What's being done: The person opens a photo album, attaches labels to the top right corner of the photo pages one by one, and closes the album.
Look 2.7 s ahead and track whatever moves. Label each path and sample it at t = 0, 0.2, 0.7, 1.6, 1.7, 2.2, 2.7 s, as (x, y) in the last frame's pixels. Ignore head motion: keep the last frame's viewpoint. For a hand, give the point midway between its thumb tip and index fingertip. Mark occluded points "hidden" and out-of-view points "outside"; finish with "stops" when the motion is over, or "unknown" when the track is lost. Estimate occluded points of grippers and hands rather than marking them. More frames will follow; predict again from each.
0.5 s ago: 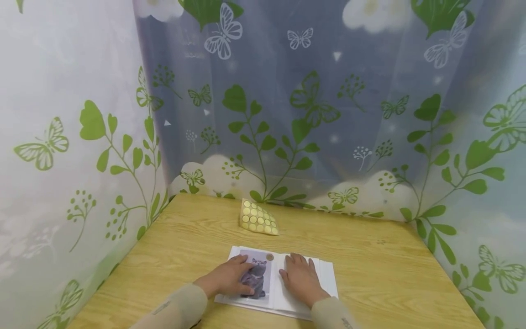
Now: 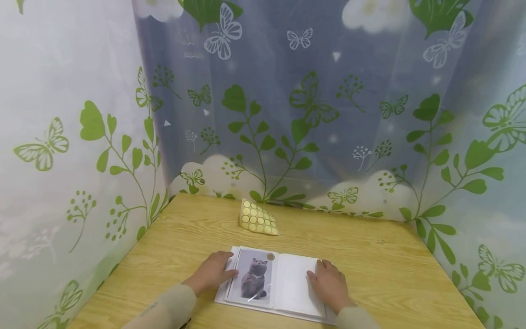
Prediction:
left hand: (237, 258) (235, 256) (235, 257) (231, 250) (232, 251) (240, 252) (261, 236)
right hand: (312, 261) (320, 266) (324, 271) unknown

